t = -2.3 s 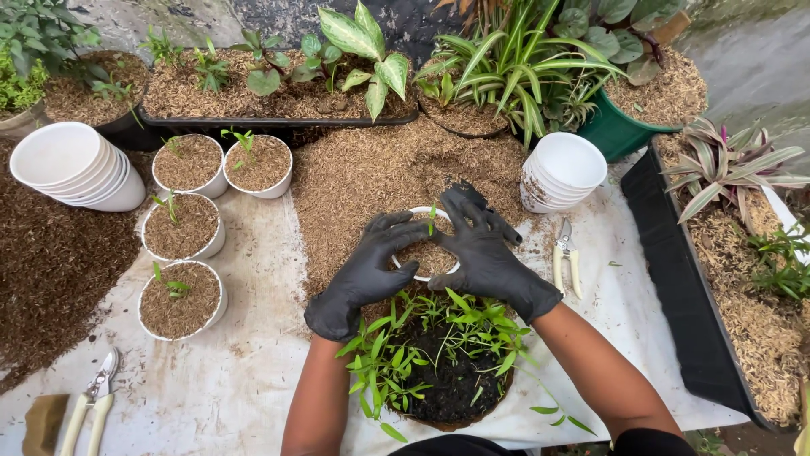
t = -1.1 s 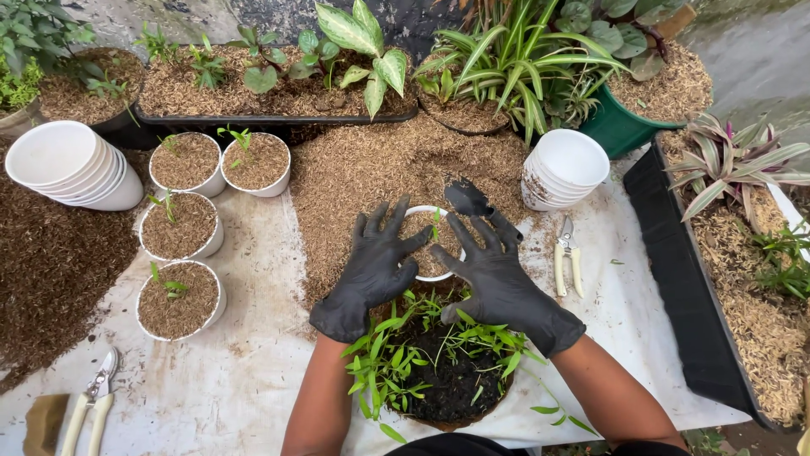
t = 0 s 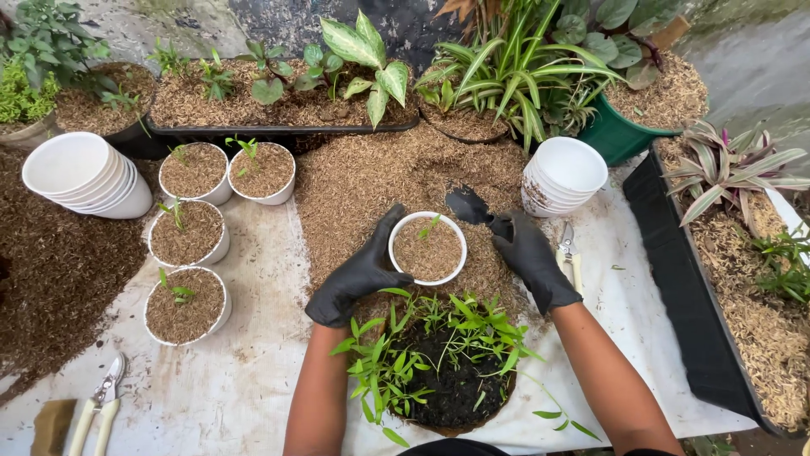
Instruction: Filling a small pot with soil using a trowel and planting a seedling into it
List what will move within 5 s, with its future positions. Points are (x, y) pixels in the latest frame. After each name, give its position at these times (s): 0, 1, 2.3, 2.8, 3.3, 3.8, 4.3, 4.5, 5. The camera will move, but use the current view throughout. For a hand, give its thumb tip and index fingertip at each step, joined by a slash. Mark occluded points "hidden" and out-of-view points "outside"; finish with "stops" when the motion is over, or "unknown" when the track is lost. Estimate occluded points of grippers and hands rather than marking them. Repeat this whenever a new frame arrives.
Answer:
black hand trowel: (483, 215) (529, 242) (556, 264) (510, 216) (523, 229) (512, 223) (528, 185) (539, 186) (514, 216)
right hand: (492, 237)/(498, 216) (541, 258)/(545, 253) (567, 280)/(574, 284) (514, 233)/(520, 230) (541, 239)/(545, 234) (527, 237)/(528, 227) (536, 213)/(546, 191) (497, 229)/(498, 207) (465, 233)/(472, 213)

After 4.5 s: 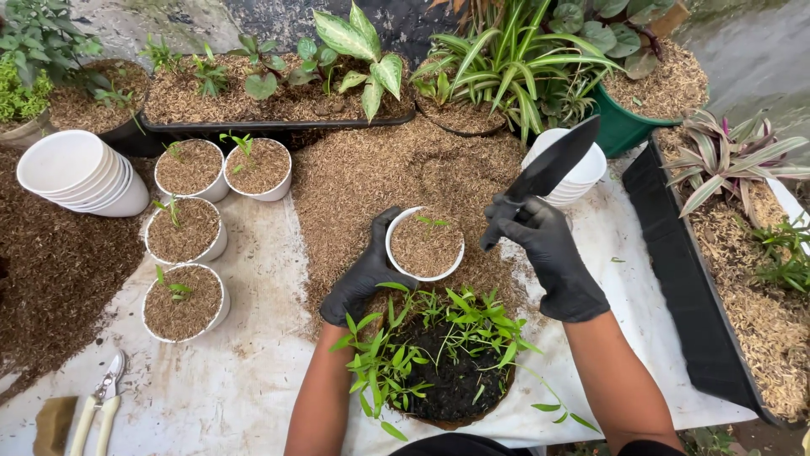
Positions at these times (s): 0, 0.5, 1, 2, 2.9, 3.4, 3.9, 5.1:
black hand trowel: (538, 180) (513, 210) (505, 193) (518, 202) (503, 253) (519, 247) (528, 183) (491, 213)
right hand: (496, 223)/(497, 201) (463, 228)/(471, 207) (456, 218)/(462, 197) (461, 227)/(465, 207) (447, 258)/(447, 238) (460, 247)/(465, 232) (510, 217)/(506, 217) (517, 244)/(522, 221)

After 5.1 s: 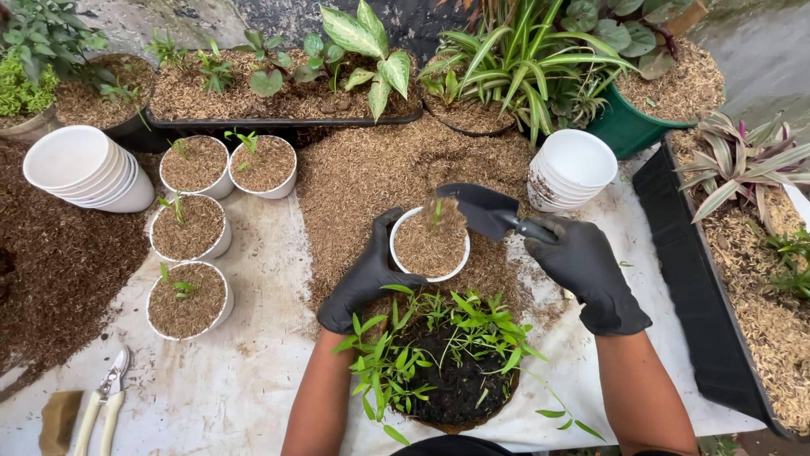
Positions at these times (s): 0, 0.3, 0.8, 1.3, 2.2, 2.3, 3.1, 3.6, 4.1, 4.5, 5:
black hand trowel: (497, 215) (550, 173) (499, 190) (488, 176) (543, 207) (529, 212) (518, 191) (496, 220) (494, 211) (516, 244) (483, 209)
right hand: (524, 248)/(529, 223) (499, 210)/(501, 188) (451, 213)/(455, 194) (442, 205)/(447, 185) (488, 222)/(496, 211) (480, 228)/(489, 218) (526, 223)/(522, 212) (509, 242)/(508, 231) (503, 231)/(504, 226) (525, 269)/(530, 251) (511, 231)/(519, 207)

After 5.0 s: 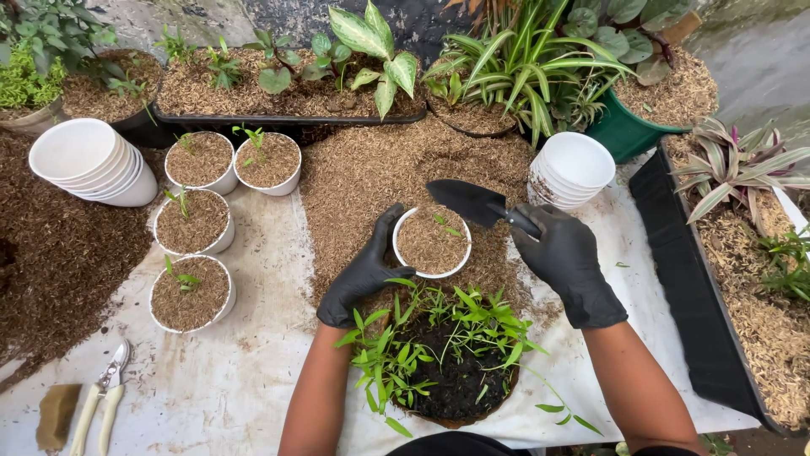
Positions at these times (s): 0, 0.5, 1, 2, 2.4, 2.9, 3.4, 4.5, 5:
black hand trowel: (485, 208) (537, 183) (538, 192) (497, 175) (542, 174) (510, 233) (518, 228) (478, 178) (548, 202)
left hand: (423, 272)/(400, 205) (436, 282)/(410, 207) (437, 278)/(410, 205) (425, 275)/(409, 205) (429, 279)/(412, 207) (431, 276)/(410, 205) (439, 285)/(409, 212) (423, 274)/(404, 205) (438, 282)/(408, 208)
right hand: (512, 230)/(520, 206) (473, 214)/(479, 200) (466, 211)/(479, 190) (435, 201)/(443, 186) (476, 204)/(478, 188) (523, 254)/(528, 243) (518, 256)/(528, 239) (495, 208)/(507, 190) (479, 232)/(492, 210)

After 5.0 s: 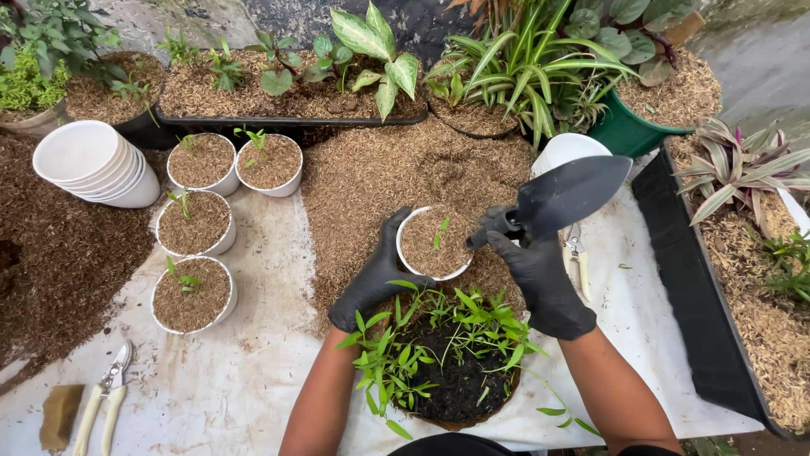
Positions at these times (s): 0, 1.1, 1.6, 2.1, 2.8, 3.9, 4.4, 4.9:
black hand trowel: (551, 204) (531, 186) (544, 177) (527, 197) (501, 226) (482, 247) (491, 236) (490, 236)
right hand: (481, 234)/(493, 211) (471, 212)/(485, 191) (474, 208)/(489, 187) (531, 238)/(530, 221) (503, 248)/(508, 233) (502, 277)/(496, 257) (507, 262)/(496, 238) (506, 259)/(497, 238)

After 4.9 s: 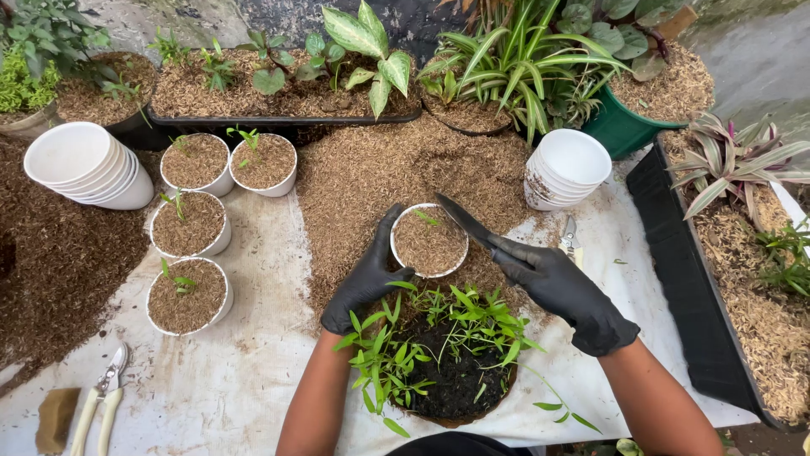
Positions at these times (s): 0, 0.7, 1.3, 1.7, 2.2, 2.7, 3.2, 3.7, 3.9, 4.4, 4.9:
black hand trowel: (482, 236) (477, 243) (487, 218) (507, 226) (477, 242) (473, 238) (477, 234) (486, 218) (490, 220) (508, 210) (476, 243)
right hand: (498, 258)/(489, 237) (498, 266)/(491, 243) (494, 230)/(491, 216) (519, 246)/(513, 223) (493, 264)/(486, 247) (492, 259)/(480, 238) (501, 255)/(491, 238) (493, 231)/(492, 218) (494, 234)/(496, 218) (525, 237)/(522, 213) (494, 267)/(486, 250)

